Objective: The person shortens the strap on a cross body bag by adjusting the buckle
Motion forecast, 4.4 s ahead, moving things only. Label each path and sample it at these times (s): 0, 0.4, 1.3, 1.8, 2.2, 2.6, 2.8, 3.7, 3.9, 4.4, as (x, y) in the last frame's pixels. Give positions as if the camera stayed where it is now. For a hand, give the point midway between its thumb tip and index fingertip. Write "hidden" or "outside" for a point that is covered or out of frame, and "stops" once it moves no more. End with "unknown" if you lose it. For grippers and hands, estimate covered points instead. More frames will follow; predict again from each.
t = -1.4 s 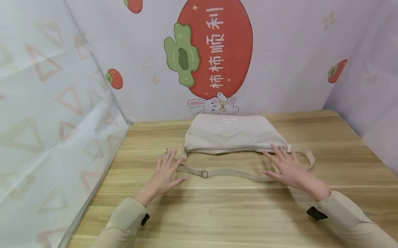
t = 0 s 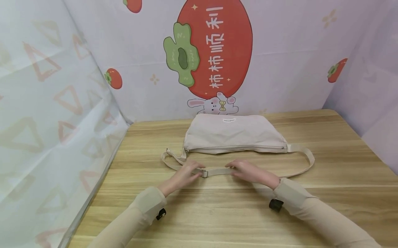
left hand: (204, 171) (205, 172) (206, 164) (208, 164) (210, 162) (213, 164) stops
right hand: (229, 171) (227, 170) (228, 164) (229, 162) (227, 163) (226, 164) (226, 165) (221, 165) (221, 165) (224, 166)

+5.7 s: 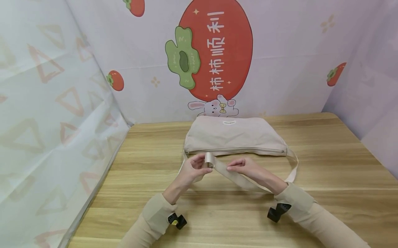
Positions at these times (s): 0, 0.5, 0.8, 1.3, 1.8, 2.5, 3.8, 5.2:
left hand: (212, 164) (216, 165) (216, 166) (217, 166) (216, 166) (218, 167) (220, 169) (205, 173)

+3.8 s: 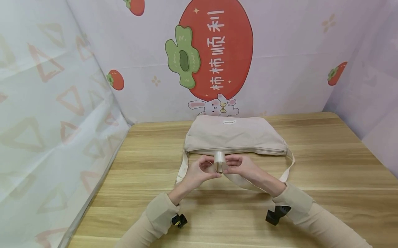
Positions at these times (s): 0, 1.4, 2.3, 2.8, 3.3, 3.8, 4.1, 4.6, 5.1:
left hand: (219, 169) (205, 173) (186, 175) (185, 173) (192, 171) (212, 170) (220, 170) (224, 170) (227, 171)
right hand: (222, 166) (228, 165) (231, 165) (230, 168) stops

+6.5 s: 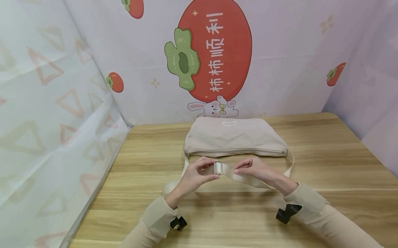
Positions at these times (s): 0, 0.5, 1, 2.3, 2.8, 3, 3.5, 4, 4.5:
left hand: (219, 170) (220, 172) (222, 173) (223, 175) (223, 175) (224, 176) (221, 172) (218, 170) (220, 172)

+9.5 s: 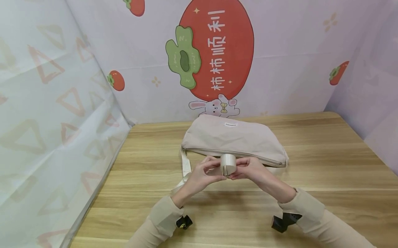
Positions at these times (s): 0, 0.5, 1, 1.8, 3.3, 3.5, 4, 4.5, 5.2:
left hand: (226, 171) (220, 174) (212, 175) (193, 177) (214, 171) (225, 172) (230, 172) (228, 172) (223, 171)
right hand: (230, 168) (233, 168) (233, 169) (236, 169) (235, 169) (233, 169) (232, 170) (235, 167) (244, 168)

